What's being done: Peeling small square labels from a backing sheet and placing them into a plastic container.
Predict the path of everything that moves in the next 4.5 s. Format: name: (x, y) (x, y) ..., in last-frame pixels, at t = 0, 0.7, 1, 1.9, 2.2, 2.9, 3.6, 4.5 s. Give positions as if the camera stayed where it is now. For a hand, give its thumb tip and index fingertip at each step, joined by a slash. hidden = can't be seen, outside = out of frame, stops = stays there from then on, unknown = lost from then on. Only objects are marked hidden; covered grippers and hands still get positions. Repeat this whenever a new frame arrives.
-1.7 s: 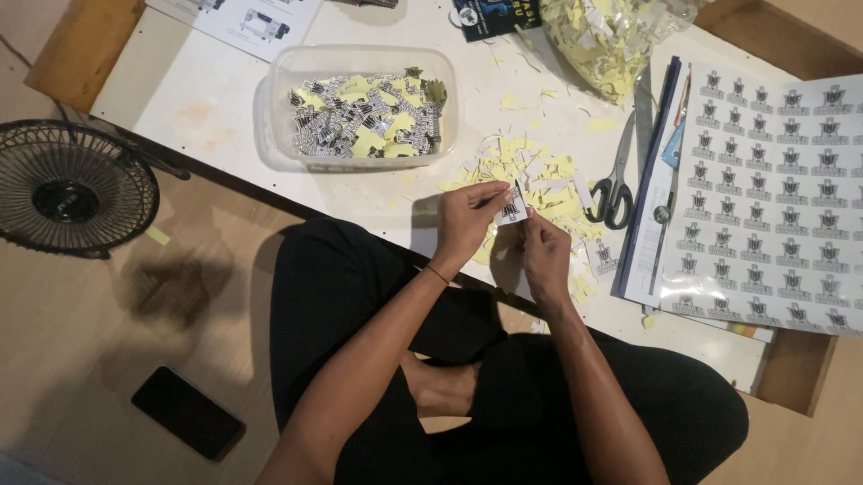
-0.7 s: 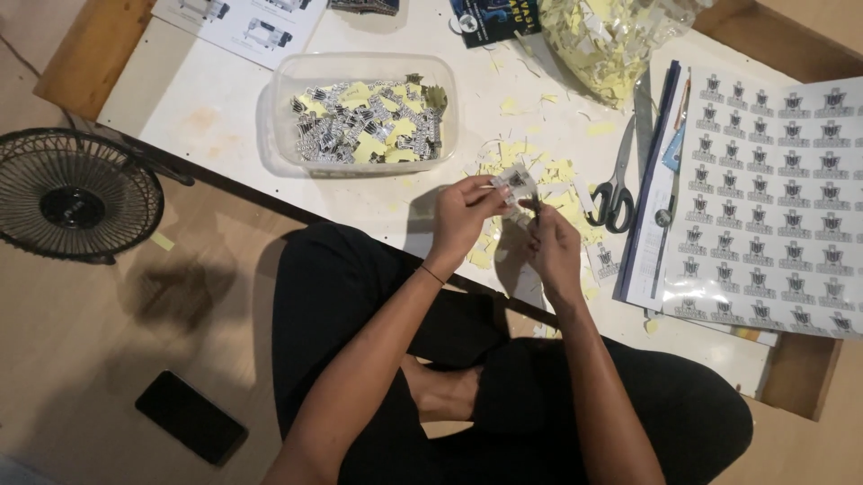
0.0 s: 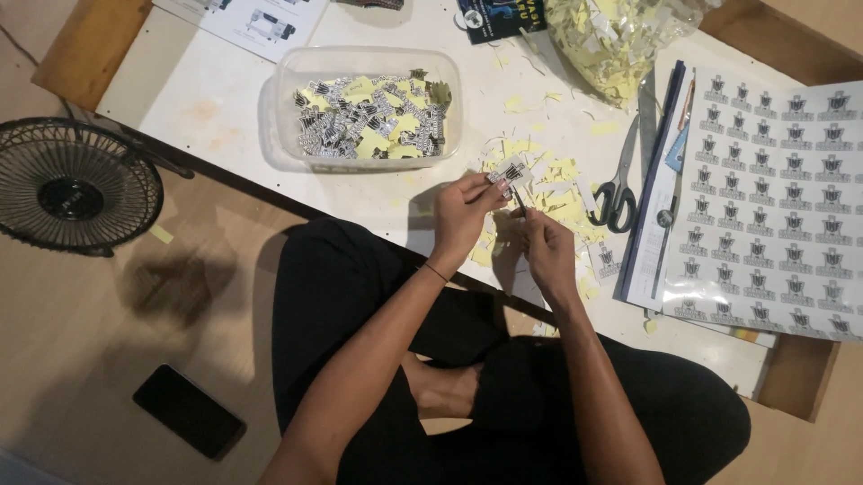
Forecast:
small white printed logo label: (510, 172) (510, 174) (511, 176) (509, 180) (510, 180) (524, 198) (516, 191) (511, 191)
small black thread snips: (522, 203) (521, 205) (521, 204) (524, 203) (525, 203) (553, 203) (540, 205) (528, 206)
left hand: (502, 184)/(498, 181) (504, 186)/(498, 182) (504, 187)/(499, 184) (503, 185)/(500, 185) (504, 186)/(500, 186) (524, 210)/(519, 183) (516, 195)/(507, 184) (511, 194)/(499, 184)
right hand: (532, 207)/(508, 217) (530, 205)/(509, 222) (529, 206)/(509, 225) (531, 206)/(510, 218) (532, 205)/(512, 220) (538, 212)/(534, 215) (556, 203)/(522, 220) (539, 205)/(516, 221)

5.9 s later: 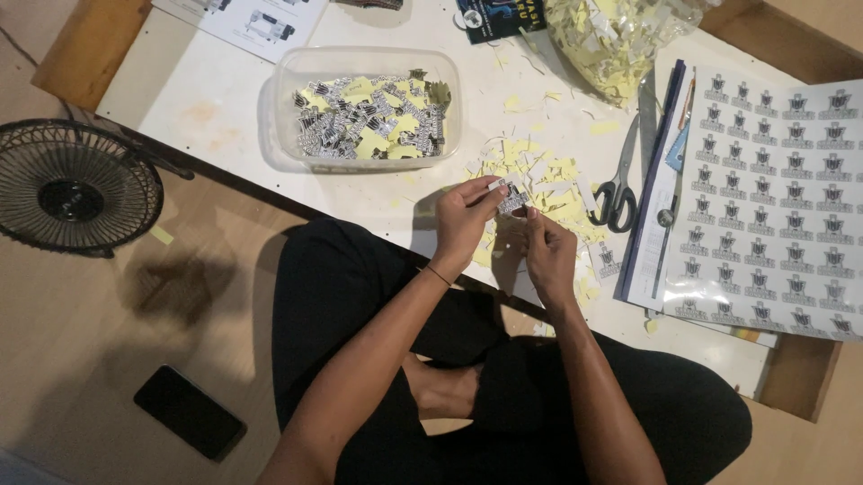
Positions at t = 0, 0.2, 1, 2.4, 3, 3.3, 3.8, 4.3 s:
small white printed logo label: (508, 198) (510, 197) (515, 201) (525, 211) (515, 222) (520, 207) stops
small black thread snips: (526, 206) (526, 205) (530, 206) (532, 203) (540, 205) (552, 204) (554, 210) (562, 207)
left hand: (507, 189)/(499, 179) (506, 188)/(500, 176) (512, 192)/(503, 182) (517, 203)/(509, 196) (523, 205)/(516, 196) (516, 201)/(513, 189) (520, 202)/(517, 196) (532, 213)/(526, 206)
right hand: (534, 208)/(511, 217) (536, 209)/(511, 225) (539, 206)/(526, 248) (538, 209)/(529, 250) (532, 218)/(521, 219) (542, 213)/(533, 208) (531, 216)/(531, 218) (538, 212)/(537, 214)

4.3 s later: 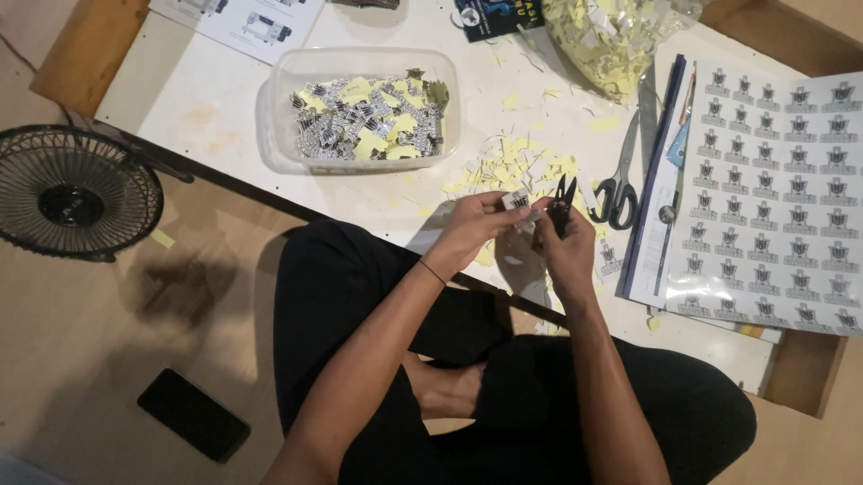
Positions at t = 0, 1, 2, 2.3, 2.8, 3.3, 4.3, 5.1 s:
small black thread snips: (562, 203) (534, 205) (535, 202) (534, 203) (558, 204) (554, 208) (540, 210) (544, 210)
left hand: (531, 210)/(526, 203) (524, 199)/(512, 189) (526, 201)/(512, 183) (524, 201)/(511, 183) (529, 214)/(518, 189) (530, 209)/(525, 190) (518, 202)/(515, 177) (512, 196)/(517, 189)
right hand: (538, 209)/(537, 212) (546, 208)/(535, 245) (549, 204)/(535, 240) (549, 204)/(537, 242) (549, 208)/(538, 204) (539, 216)/(538, 210) (556, 206)/(534, 224) (526, 211)/(526, 219)

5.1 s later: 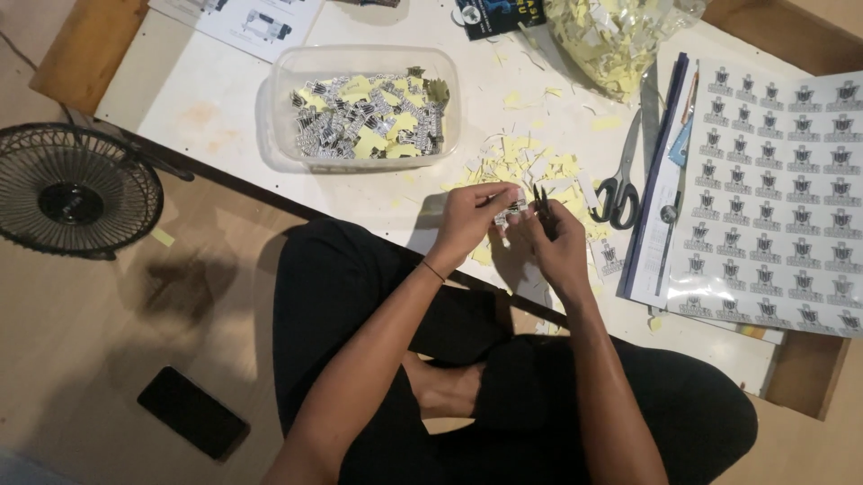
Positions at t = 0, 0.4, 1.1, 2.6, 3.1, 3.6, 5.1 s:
small white printed logo label: (511, 210) (509, 188) (509, 189) (509, 198) (514, 203) (503, 189) (506, 194)
small black thread snips: (543, 209) (532, 205) (521, 204) (522, 207) (550, 212) (518, 207) (523, 208)
right hand: (526, 210)/(525, 217) (545, 205)/(517, 222) (532, 207)/(526, 245) (524, 208)/(518, 209) (529, 207)/(529, 213) (520, 205)/(507, 242) (530, 210)/(517, 244)

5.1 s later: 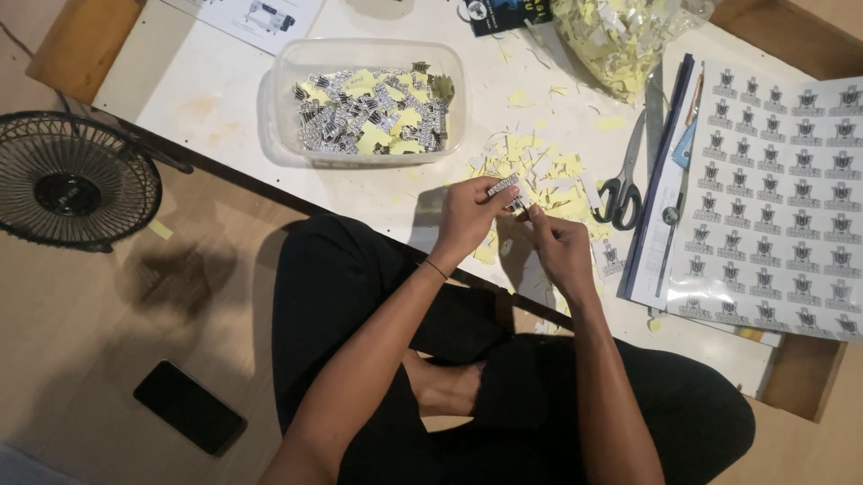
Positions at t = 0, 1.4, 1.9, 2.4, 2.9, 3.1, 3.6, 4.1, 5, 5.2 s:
small white printed logo label: (508, 191) (506, 192) (524, 202) (526, 183) (529, 189) (529, 190) (530, 192) (527, 200) (515, 184) (516, 184)
small black thread snips: (526, 206) (527, 212) (552, 212) (542, 204) (527, 211) (526, 210) (523, 209) (550, 214) (529, 205) (528, 204)
left hand: (513, 191)/(510, 191) (510, 192)/(510, 193) (521, 196)/(520, 193) (512, 190)/(511, 178) (511, 197)/(512, 184) (512, 199)/(512, 187) (512, 199)/(514, 187) (515, 211)/(516, 182) (511, 196)/(506, 186) (513, 196)/(507, 187)
right hand: (533, 208)/(519, 242) (534, 214)/(526, 248) (537, 210)/(532, 216) (554, 203)/(528, 216) (529, 205)/(537, 257) (528, 204)/(540, 258) (525, 207)/(541, 257) (536, 212)/(532, 209) (542, 204)/(521, 225) (541, 204)/(523, 225)

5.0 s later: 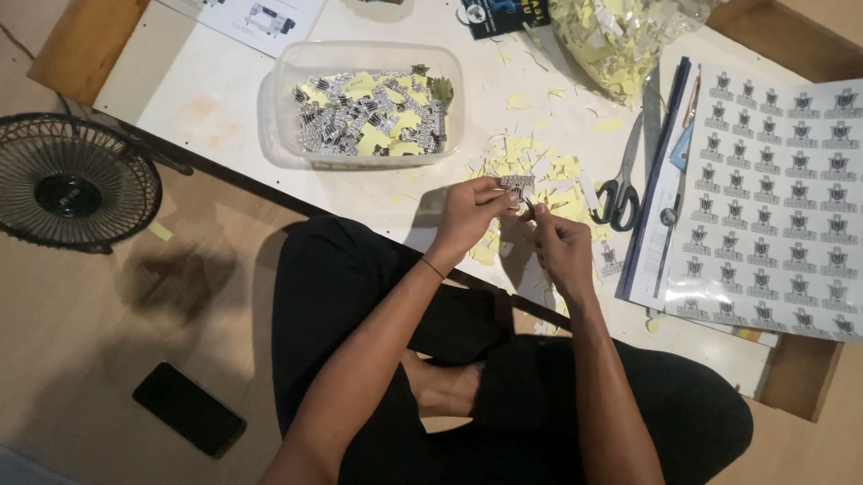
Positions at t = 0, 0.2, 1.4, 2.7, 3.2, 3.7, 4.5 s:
small black thread snips: (530, 206) (529, 206) (529, 210) (531, 203) (549, 211) (527, 210) (527, 208)
left hand: (512, 197)/(507, 187) (514, 197)/(508, 189) (517, 196)/(514, 177) (519, 201)/(515, 180) (520, 211)/(526, 183) (511, 192)/(504, 182) (516, 195)/(508, 185)
right hand: (543, 205)/(522, 226) (541, 205)/(524, 227) (534, 205)/(529, 256) (535, 203)/(535, 254) (533, 207)/(528, 214) (538, 206)/(520, 234) (533, 208)/(519, 238)

